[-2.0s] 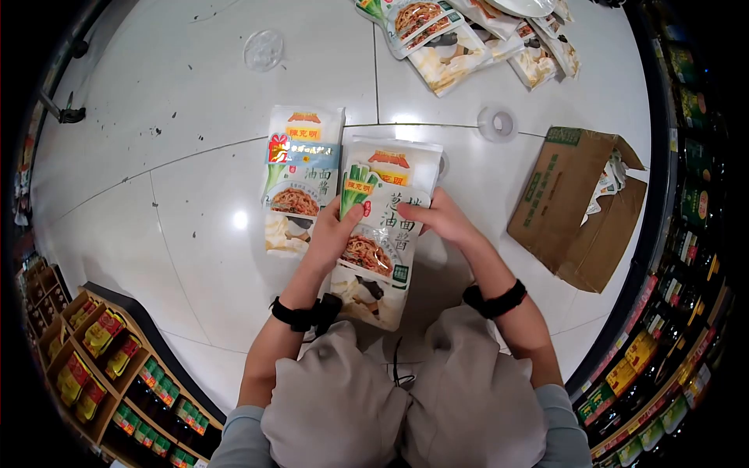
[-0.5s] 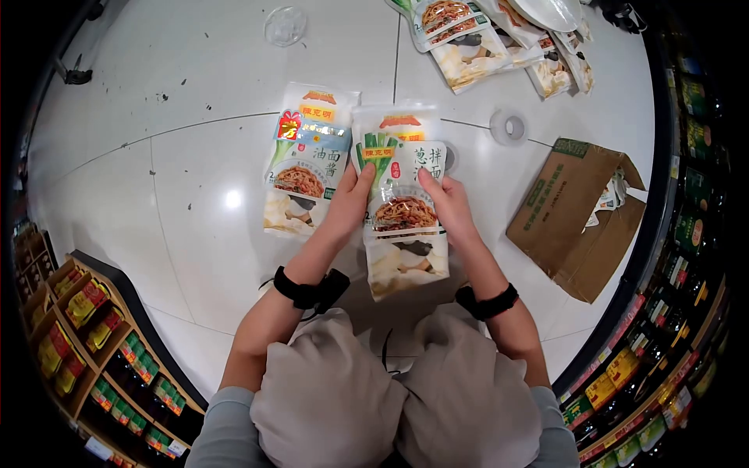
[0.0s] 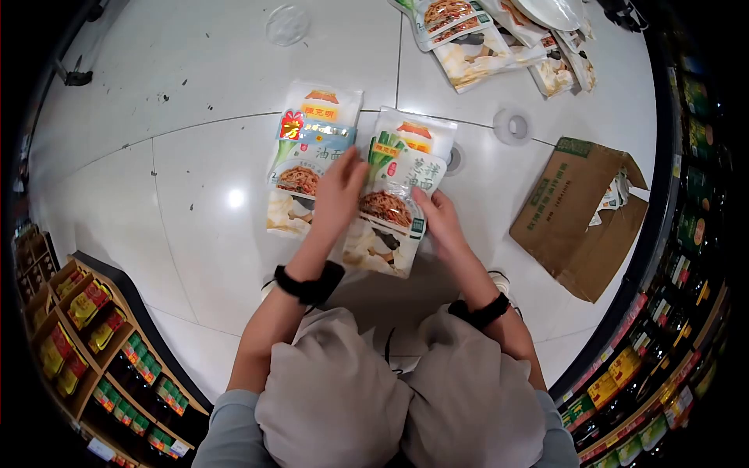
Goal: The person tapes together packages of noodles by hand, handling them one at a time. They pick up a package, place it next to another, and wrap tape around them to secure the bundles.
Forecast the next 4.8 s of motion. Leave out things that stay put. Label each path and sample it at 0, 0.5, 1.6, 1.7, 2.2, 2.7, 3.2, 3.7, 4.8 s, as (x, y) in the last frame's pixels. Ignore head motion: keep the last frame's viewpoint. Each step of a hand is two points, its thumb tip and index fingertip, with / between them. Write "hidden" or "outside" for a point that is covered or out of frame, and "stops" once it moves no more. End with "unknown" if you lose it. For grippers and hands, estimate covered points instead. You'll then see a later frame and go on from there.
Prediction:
noodle package bundled with green sauce pouch: (396, 193) (400, 185) (401, 187) (399, 186) (397, 186) (403, 193) (404, 190) (403, 201) (392, 228)
left hand: (363, 163)/(350, 146) (373, 216)/(364, 202) (383, 212)/(386, 201) (382, 211)/(386, 199) (383, 212)/(387, 199) (392, 218)/(394, 206) (378, 213)/(388, 210) (365, 237)/(372, 213) (368, 233)/(358, 214)
right hand: (415, 186)/(410, 184) (412, 216)/(424, 187) (416, 205)/(432, 174) (416, 205)/(444, 167) (396, 196)/(392, 164) (373, 176)/(373, 141) (418, 238)/(411, 219) (461, 137)/(443, 132) (443, 168)/(455, 186)

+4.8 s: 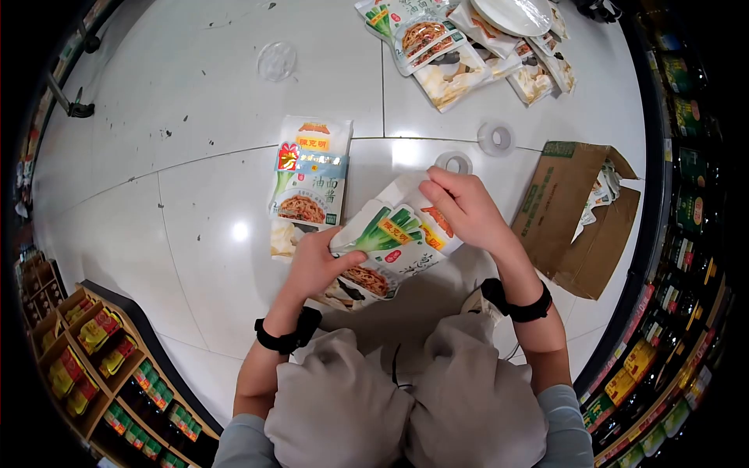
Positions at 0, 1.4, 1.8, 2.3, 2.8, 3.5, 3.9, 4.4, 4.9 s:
noodle package bundled with green sauce pouch: (384, 246) (383, 239) (387, 244) (395, 245) (378, 232) (403, 226) (396, 214) (393, 217) (393, 223)
left hand: (363, 253)/(353, 236) (352, 222)/(370, 229) (353, 214)/(389, 223) (362, 221)/(394, 231) (366, 247)/(370, 233) (346, 228)/(337, 245) (334, 206)/(331, 220) (345, 224)/(348, 211) (335, 230)/(336, 218)
right hand: (423, 186)/(437, 201) (457, 153)/(439, 179) (421, 169)/(412, 152) (463, 183)/(468, 136) (400, 265)/(409, 217) (395, 233)/(402, 214) (398, 212)/(406, 200) (366, 219)/(372, 213) (368, 222)/(374, 217)

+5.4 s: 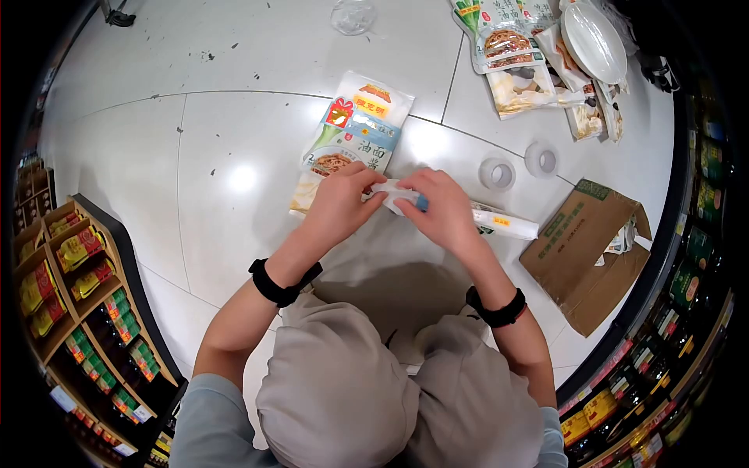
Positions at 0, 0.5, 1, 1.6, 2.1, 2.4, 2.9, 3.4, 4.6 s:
noodle package bundled with green sauce pouch: (439, 208) (438, 205) (449, 183) (456, 100) (488, 148) (449, 144) (415, 85) (420, 83) (386, 157)
white noodle package with blue band: (352, 143) (352, 143) (352, 143) (352, 143) (357, 153) (326, 176) (295, 193) (352, 186) (329, 210)
left hand: (382, 191)/(381, 178) (373, 181)/(367, 180) (373, 153)/(373, 144) (402, 121)/(394, 98) (337, 157)/(309, 140) (314, 186)/(287, 176) (278, 214)/(253, 198) (334, 204)/(321, 174) (354, 186)/(351, 178)
right hand: (405, 194)/(414, 190) (434, 226)/(436, 179) (458, 182)/(459, 170) (487, 53)/(478, 60) (527, 104)/(512, 113) (477, 95)/(470, 108) (429, 62)/(474, 49) (422, 84)/(452, 86) (410, 208)/(418, 179)

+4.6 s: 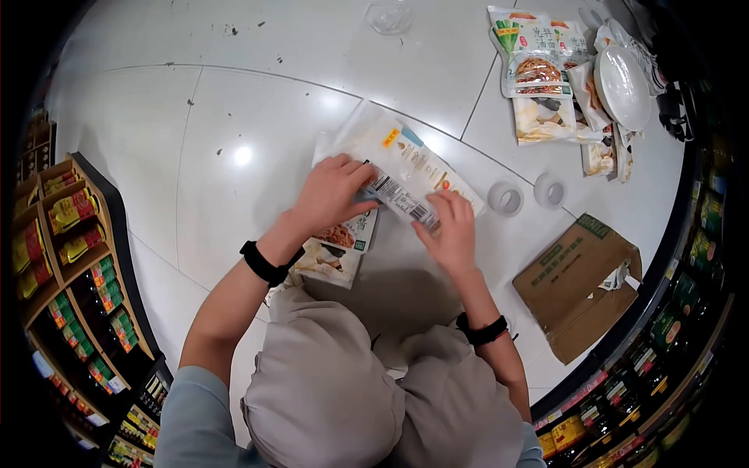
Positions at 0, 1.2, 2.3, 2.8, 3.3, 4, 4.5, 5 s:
noodle package bundled with green sauce pouch: (404, 167) (407, 176) (410, 180) (407, 180) (410, 179) (416, 177) (418, 174) (424, 176)
left hand: (368, 192)/(366, 184) (383, 184)/(378, 173) (395, 178)/(396, 171) (394, 172)/(393, 167) (402, 173)/(402, 166) (412, 176)/(408, 162) (418, 167)/(410, 159) (412, 167)/(399, 163)
right hand: (419, 221)/(432, 195) (418, 174)/(415, 161) (415, 158)/(416, 158) (422, 167)/(414, 158) (424, 168)/(419, 160) (425, 167)/(421, 158) (429, 165)/(425, 158) (427, 166)/(427, 161)

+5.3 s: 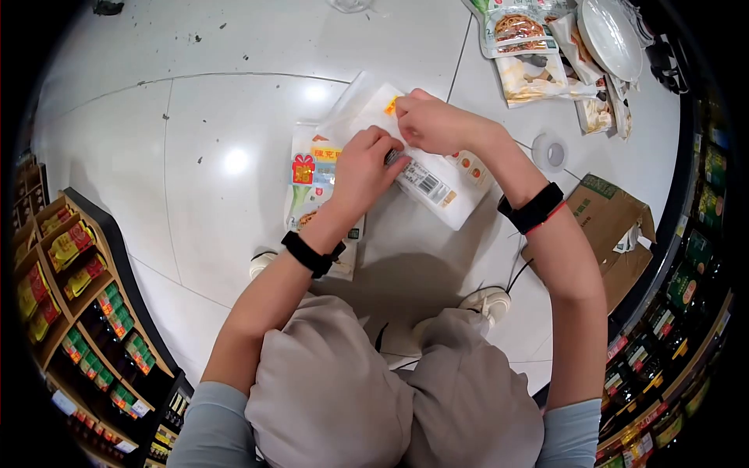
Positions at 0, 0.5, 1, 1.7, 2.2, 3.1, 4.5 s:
noodle package bundled with green sauce pouch: (412, 152) (414, 145) (431, 145) (437, 43) (424, 16) (477, 39) (477, 39)
white noodle package with blue band: (323, 200) (323, 200) (323, 200) (323, 200) (327, 203) (333, 197) (391, 188)
left hand: (404, 155)/(398, 147) (382, 153)/(371, 129) (354, 112)/(338, 87) (270, 210)/(267, 198) (309, 242)/(290, 233) (310, 209)/(304, 199) (337, 196)/(340, 170)
right hand: (413, 135)/(416, 136) (388, 198)/(397, 146) (430, 205)/(442, 158) (464, 63)/(459, 51) (445, 33)/(459, 22) (589, 331)/(598, 321) (436, 176)/(437, 152)

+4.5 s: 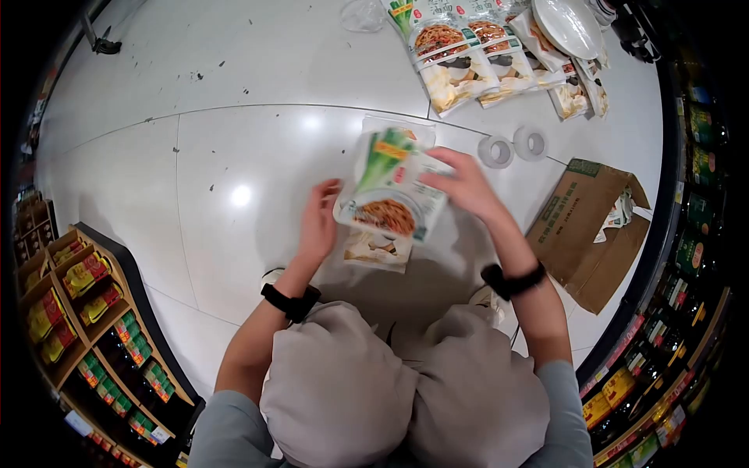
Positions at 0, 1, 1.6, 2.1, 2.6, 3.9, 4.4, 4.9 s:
clear tape roll: (496, 152) (496, 152) (496, 152) (441, 215) (452, 235) hidden hidden hidden
left hand: (340, 205)/(340, 182) (397, 199)/(408, 160) (410, 208)/(426, 177) (418, 198)/(403, 194) (333, 181)/(328, 192) (346, 177)/(346, 176) (366, 190)/(377, 186) (384, 194)/(386, 185)
right hand: (423, 175)/(422, 155) (400, 203)/(413, 165) (516, 169)/(508, 153) (430, 216)/(449, 211) (462, 244)/(448, 243) (434, 188)/(429, 187) stops

